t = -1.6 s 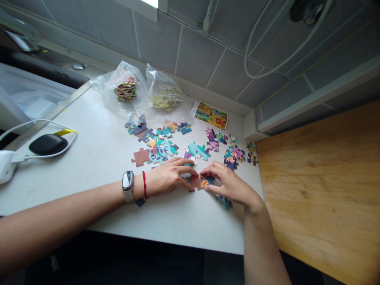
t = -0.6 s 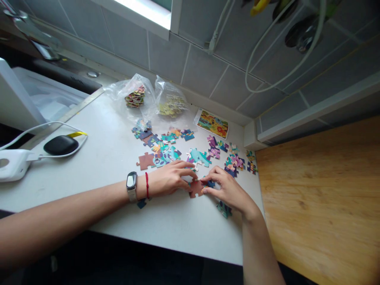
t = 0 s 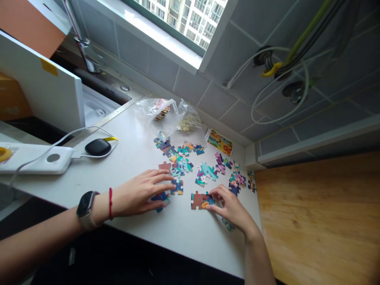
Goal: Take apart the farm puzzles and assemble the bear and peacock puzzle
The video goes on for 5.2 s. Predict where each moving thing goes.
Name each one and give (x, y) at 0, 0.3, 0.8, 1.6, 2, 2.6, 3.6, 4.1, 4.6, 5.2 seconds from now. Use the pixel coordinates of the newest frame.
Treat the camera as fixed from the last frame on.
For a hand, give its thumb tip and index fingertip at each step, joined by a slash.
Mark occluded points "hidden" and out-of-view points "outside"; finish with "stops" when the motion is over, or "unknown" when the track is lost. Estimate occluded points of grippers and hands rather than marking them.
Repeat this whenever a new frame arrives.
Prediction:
brown puzzle piece with teal edge: (198, 201) (183, 208) (178, 198) (176, 199) (175, 198) (177, 202) stops
blue puzzle piece with orange saxophone bell: (207, 202) (194, 213) (188, 206) (187, 206) (186, 206) (189, 209) stops
brown puzzle piece with teal tab: (164, 168) (164, 168) (164, 168) (159, 168) (153, 168) (187, 191) (191, 192) (194, 199) (193, 192) (190, 190)
left hand: (165, 202)/(177, 189) (151, 208)/(161, 193) (149, 210)/(159, 199) (152, 173)/(163, 164) (150, 173)/(156, 167) (187, 183)/(193, 184) (165, 185)/(172, 182) (166, 204)/(175, 203) (167, 205)/(176, 204) (182, 194)/(193, 180)
right hand: (207, 206)/(207, 197) (193, 216)/(195, 209) (186, 211)/(185, 203) (187, 212)/(184, 203) (186, 214)/(183, 205) (203, 219)/(196, 212) (199, 194)/(198, 189) (203, 191)/(202, 190) (209, 193)/(204, 190) (208, 199)/(203, 200)

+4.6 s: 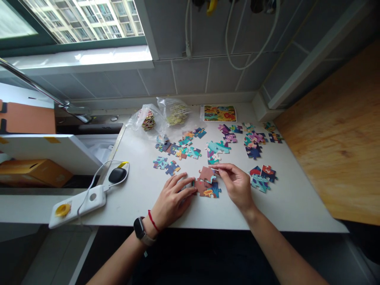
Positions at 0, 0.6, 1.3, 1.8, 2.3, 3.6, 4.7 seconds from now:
brown puzzle piece with teal tab: (207, 174) (204, 174) (197, 169) (196, 169) (196, 169) (210, 204) (197, 201)
left hand: (190, 195)/(197, 190) (200, 180)/(202, 163) (190, 173)/(196, 173) (192, 174)/(197, 170) (192, 172)/(197, 168) (205, 214)/(210, 205) (195, 202)/(204, 190)
right hand: (220, 168)/(215, 168) (220, 175)/(216, 177) (217, 171)/(212, 172) (215, 171)/(210, 172) (215, 172)/(210, 172) (217, 212)/(213, 196) (207, 207)/(202, 195)

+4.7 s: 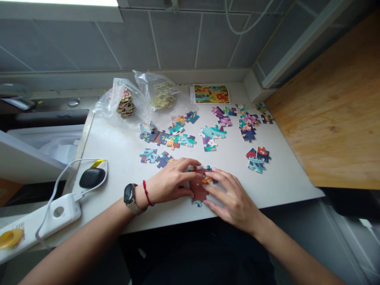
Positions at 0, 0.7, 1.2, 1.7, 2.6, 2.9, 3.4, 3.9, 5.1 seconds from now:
orange and brown puzzle piece: (178, 120) (178, 120) (178, 120) (178, 120) (178, 120) (178, 120) (179, 120) (173, 119) (215, 185)
left hand: (195, 194)/(204, 180) (195, 169)/(198, 170) (199, 173)/(196, 170) (179, 158)/(179, 161) unknown
right hand: (209, 197)/(204, 186) (225, 177)/(220, 176) (223, 180)/(220, 179) (225, 182)/(218, 178) (228, 183)/(221, 181) (229, 176)/(222, 177) (207, 161)/(202, 163) (212, 147)/(205, 150) (219, 185)/(211, 178)

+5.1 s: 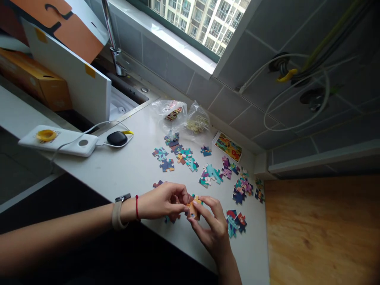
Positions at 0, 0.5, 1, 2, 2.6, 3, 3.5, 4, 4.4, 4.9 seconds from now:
brown puzzle piece with teal edge: hidden (181, 195) (181, 194) (185, 196) (184, 181) stops
blue puzzle piece with orange saxophone bell: hidden (191, 204) (191, 202) (193, 204) (192, 190) (190, 190) stops
brown puzzle piece with teal tab: hidden (174, 213) (174, 209) (175, 211) (176, 194) stops
orange and brown puzzle piece: (194, 209) (185, 220) (186, 216) (186, 219) (186, 202) stops
left hand: (190, 209)/(184, 205) (168, 220)/(181, 207) (167, 224)/(183, 213) (171, 220)/(184, 189) (166, 185)/(174, 169) (181, 158)/(186, 157) (184, 151)/(186, 153) (174, 157)/(177, 155) (161, 173)/(167, 162) (161, 165)/(169, 162)
right hand: (194, 214)/(194, 202) (185, 226)/(184, 214) (185, 224)/(183, 215) (195, 223)/(196, 211) (186, 205)/(186, 192) (201, 182)/(196, 179) (198, 187)/(194, 183) (190, 194)/(188, 184) (187, 197)/(189, 180) (188, 198)/(191, 182)

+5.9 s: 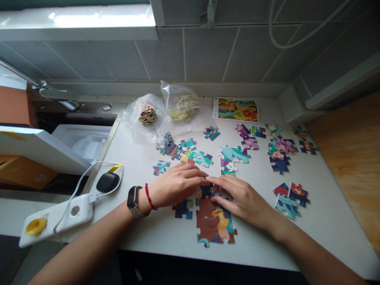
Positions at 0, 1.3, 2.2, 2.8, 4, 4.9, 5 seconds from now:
dark blue puzzle piece with orange tip: (207, 189) (209, 183) (218, 187) (219, 188) (222, 188) (219, 189) (219, 189)
left hand: (194, 183)/(209, 184) (204, 190)/(204, 187) (212, 196)/(213, 194) (211, 197)/(216, 195) (212, 202)/(217, 171) (211, 216)/(218, 173) (211, 216)/(218, 174)
right hand: (216, 195)/(205, 181) (221, 186)/(213, 183) (224, 183)/(217, 181) (223, 187)/(217, 179) (219, 186)/(213, 178) (214, 189)/(217, 184) (214, 189)/(217, 185)

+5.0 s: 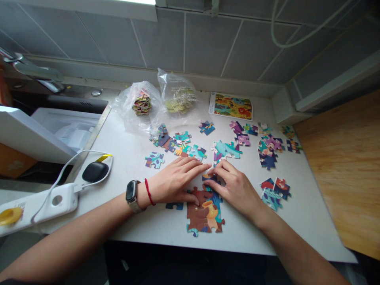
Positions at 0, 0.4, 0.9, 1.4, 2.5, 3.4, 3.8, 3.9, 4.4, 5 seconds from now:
left hand: (202, 207)/(211, 167) (203, 206)/(212, 167) (188, 160)/(192, 157) (178, 149)/(178, 126) (183, 157)/(185, 151) (188, 157)/(189, 152) (191, 157)/(190, 148) (193, 157)/(191, 149) (189, 151)/(191, 146) (186, 150)/(187, 146)
right hand: (206, 182)/(209, 178) (207, 181)/(209, 177) (216, 172)/(216, 177) (213, 176)/(212, 180) (209, 178)/(208, 178) (199, 183)/(197, 179) (204, 184)/(204, 182) (208, 182)/(207, 182) (226, 170)/(216, 175) (215, 169)/(212, 169)

